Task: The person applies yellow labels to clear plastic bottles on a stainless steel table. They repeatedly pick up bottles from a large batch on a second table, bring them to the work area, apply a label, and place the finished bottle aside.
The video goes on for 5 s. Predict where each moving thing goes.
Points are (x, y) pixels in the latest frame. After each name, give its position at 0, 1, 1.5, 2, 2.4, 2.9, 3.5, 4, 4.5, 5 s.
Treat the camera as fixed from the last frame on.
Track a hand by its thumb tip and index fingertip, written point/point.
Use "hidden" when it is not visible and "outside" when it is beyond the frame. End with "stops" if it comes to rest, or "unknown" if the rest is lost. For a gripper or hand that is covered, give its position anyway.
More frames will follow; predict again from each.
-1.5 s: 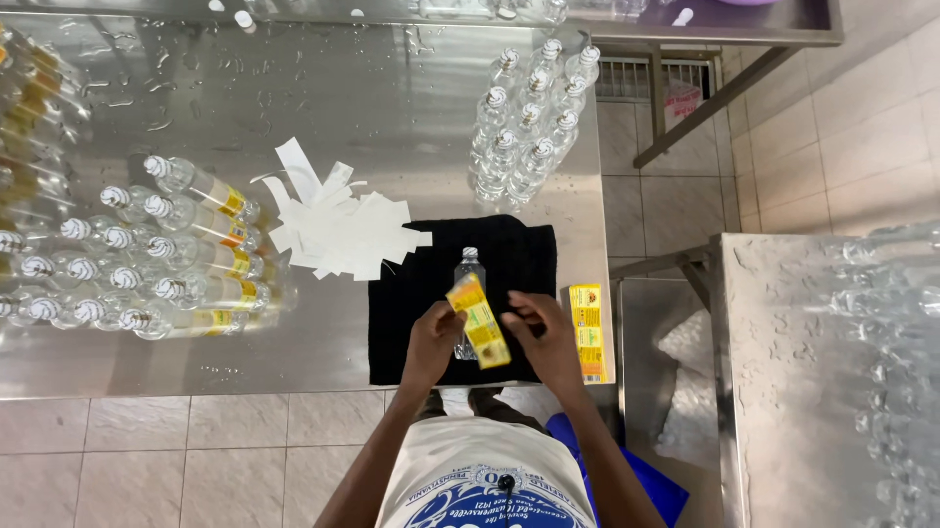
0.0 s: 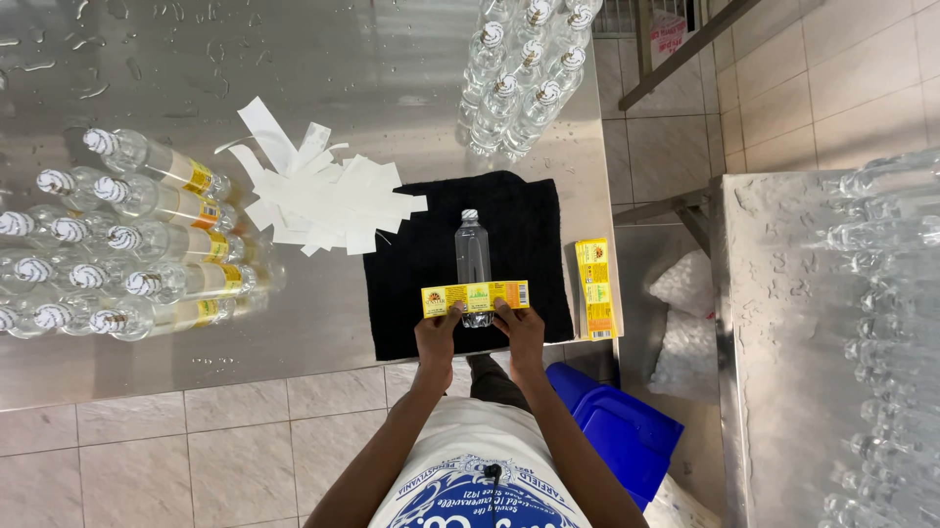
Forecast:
clear plastic bottle: (473, 270) (426, 256) (344, 322) (214, 371) (173, 354) stops
yellow label: (474, 298) (464, 284) (394, 330) (266, 358) (211, 346) stops
clear plastic bottle: (529, 119) (529, 119) (529, 119) (529, 119) (538, 115) (485, 269) (477, 284) stops
yellow label: (595, 289) (595, 289) (595, 289) (595, 289) (595, 289) (595, 289) (595, 289) (607, 291) (601, 288) (538, 289)
left hand: (465, 300)/(459, 305) (463, 287)/(445, 274) (399, 328)/(376, 283) (258, 356)/(233, 344) (206, 340)/(143, 356) (319, 328)/(275, 340) (527, 308)/(534, 289) (578, 299)/(582, 287) (580, 300)/(584, 278) (515, 268)/(524, 261)
right hand: (494, 298)/(498, 299) (447, 318)/(492, 271) (391, 352)/(391, 307) (402, 270)/(407, 248) (508, 138)/(546, 116) (475, 282)/(496, 274) (585, 255)/(604, 244) (609, 259)/(612, 257) (602, 255)/(617, 237) (516, 292)/(531, 262)

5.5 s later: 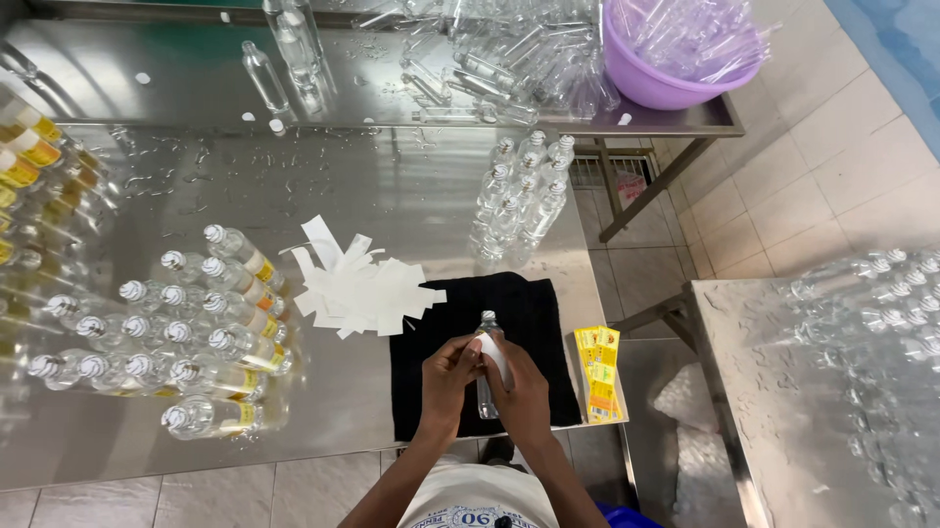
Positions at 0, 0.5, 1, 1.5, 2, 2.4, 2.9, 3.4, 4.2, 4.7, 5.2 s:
yellow label: (492, 356) (498, 370) (496, 347) (539, 341) (551, 368) (504, 368) (519, 339) (516, 349) (512, 351) (523, 345) (519, 357)
white label backing strip: hidden hidden hidden hidden hidden (458, 371) (303, 390) (337, 321) (420, 270) stops
left hand: (478, 345)/(485, 338) (495, 357)/(503, 347) (468, 316)/(460, 297) (513, 327)/(507, 307) (544, 355)/(546, 334) (447, 357)/(454, 349) (243, 406)/(255, 405) (324, 307)/(317, 310) (471, 351)/(501, 360) (497, 354)/(517, 345) (520, 374)/(517, 357)
right hand: (487, 361)/(491, 336) (513, 354)/(505, 361) (570, 369)/(549, 374) (559, 329)/(550, 333) (549, 349)/(537, 352) (528, 363)/(521, 357) (545, 346)/(538, 341) (552, 351)/(546, 352) (532, 395)/(514, 393) (542, 391)/(535, 382) (520, 361)/(510, 345)

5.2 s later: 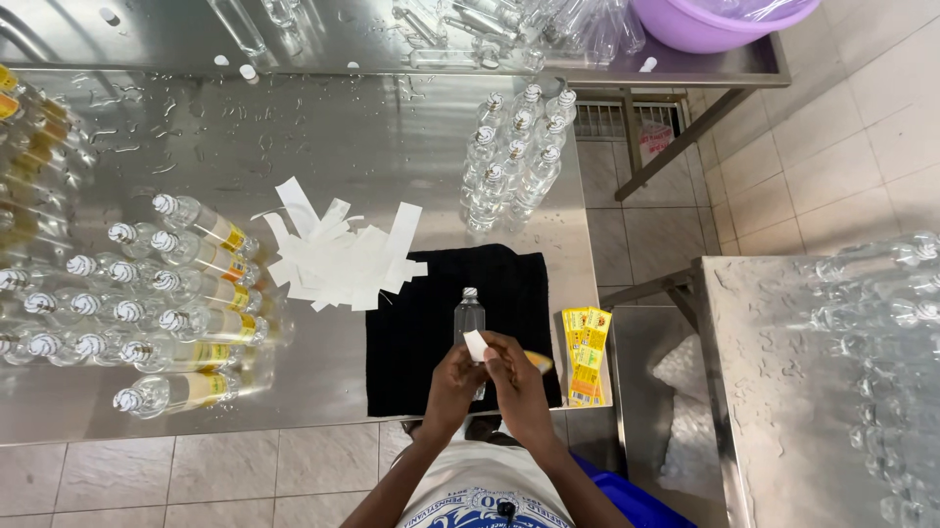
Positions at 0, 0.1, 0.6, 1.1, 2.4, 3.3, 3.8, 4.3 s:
clear plastic bottle: (470, 340) (470, 340) (470, 340) (470, 340) (470, 340) (415, 320) (314, 374) (258, 396)
yellow label: (488, 349) (471, 346) (456, 342) (467, 365) (468, 369) (451, 350) (362, 386) (284, 401)
left hand: (490, 364)/(490, 344) (481, 361)/(483, 346) (448, 352)/(449, 343) (460, 371)/(455, 373) (460, 372)/(442, 369) (452, 342)/(441, 325) (365, 384)/(351, 338) (302, 395)/(272, 381)
right hand: (487, 355)/(480, 335) (479, 356)/(477, 333) (489, 370)/(487, 364) (485, 366)/(489, 379) (482, 373)/(486, 375) (431, 390)/(484, 338) (359, 412)/(373, 357) (416, 326)/(424, 300)

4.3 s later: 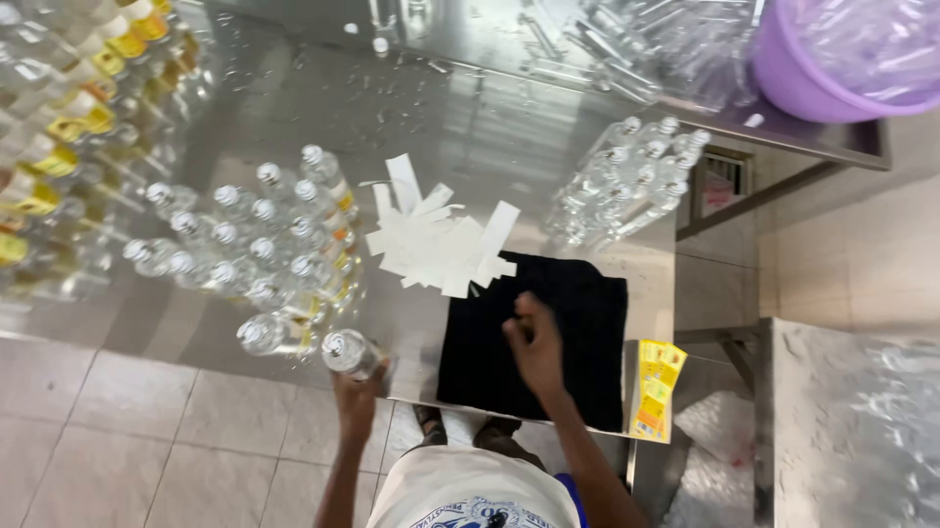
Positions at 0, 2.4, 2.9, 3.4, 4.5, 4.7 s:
clear plastic bottle: (354, 355) (350, 328) stops
yellow label: (374, 365) (368, 332) stops
yellow label: (658, 389) (694, 396) (713, 407) (662, 385) (584, 393) (568, 390)
right hand: (510, 322)/(521, 299) (712, 360)/(705, 361) (720, 358)/(715, 354) (622, 391)/(639, 379) (561, 385)/(573, 368) (554, 390)/(563, 374)

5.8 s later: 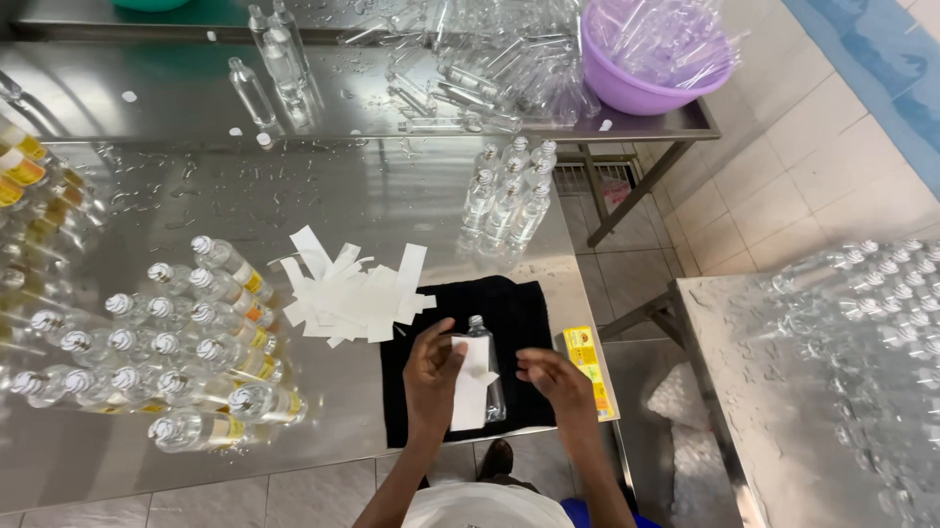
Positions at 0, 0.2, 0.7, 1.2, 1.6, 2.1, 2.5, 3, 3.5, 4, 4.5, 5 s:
yellow label: (470, 381) (507, 369) (555, 346) (554, 354) (527, 328) (557, 314) (488, 314) (497, 323) (487, 354) (483, 382) (482, 392) (482, 393)
white label backing strip: hidden hidden hidden hidden (442, 322) (385, 310) (364, 308) stops
left hand: (462, 347)/(450, 321) (502, 350)/(492, 321) (553, 358)/(535, 325) (525, 338)/(535, 332) (417, 308)/(416, 310) (409, 315)/(416, 315) (451, 332)/(481, 331) (466, 355)/(486, 345) (474, 376)/(482, 371) (482, 397)/(463, 389) (478, 396)/(471, 407) (478, 399)/(470, 406)
right hand: (529, 369)/(521, 355) (516, 357)/(512, 356) (545, 348)/(541, 342) (538, 351)/(533, 340) (569, 342)/(569, 339) (578, 327)/(576, 321) (480, 376)/(472, 368) (500, 371)/(494, 356) (485, 384)/(480, 357) (502, 389)/(501, 400) stops

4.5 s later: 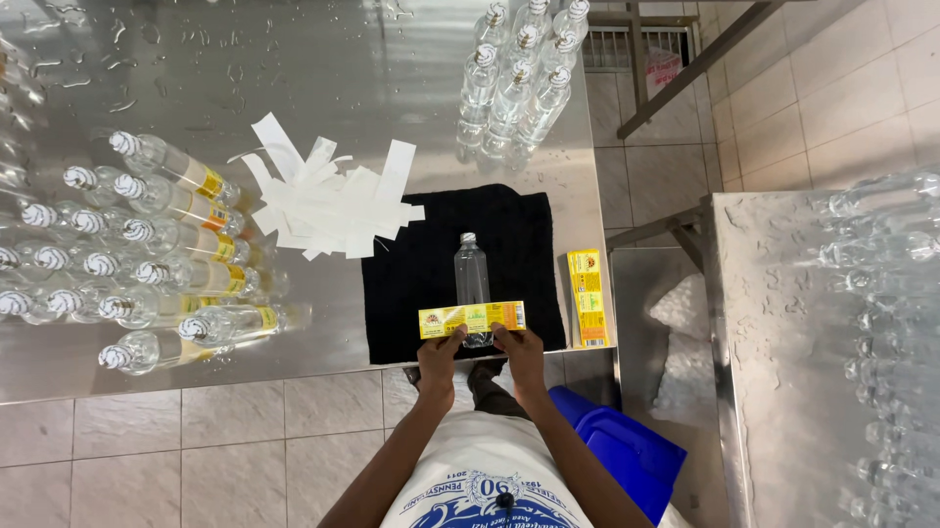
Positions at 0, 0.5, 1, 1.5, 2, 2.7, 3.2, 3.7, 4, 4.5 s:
clear plastic bottle: (472, 289) (472, 289) (476, 289) (442, 275) (355, 329) (234, 373) (220, 351) stops
yellow label: (472, 318) (471, 319) (480, 317) (474, 308) (405, 341) (268, 363) (253, 342) (259, 337) stops
clear plastic bottle: (545, 107) (545, 107) (545, 107) (545, 107) (545, 107) (545, 107) (554, 156) (483, 284) stops
left hand: (468, 319)/(462, 326) (469, 321)/(461, 324) (471, 328)/(448, 322) (474, 311)/(446, 292) (415, 342)/(394, 295) (275, 358)/(226, 364) (263, 330)/(218, 364) (374, 332)/(322, 327) (460, 317)/(443, 295) (497, 317)/(502, 300)
right hand: (489, 320)/(494, 326) (489, 320)/(492, 328) (472, 328)/(502, 315) (455, 340)/(499, 298) (405, 364)/(409, 314) (514, 153)/(571, 119) (527, 174)/(562, 162) (493, 285)/(509, 280) (581, 272)/(595, 268) (596, 275)/(601, 272)

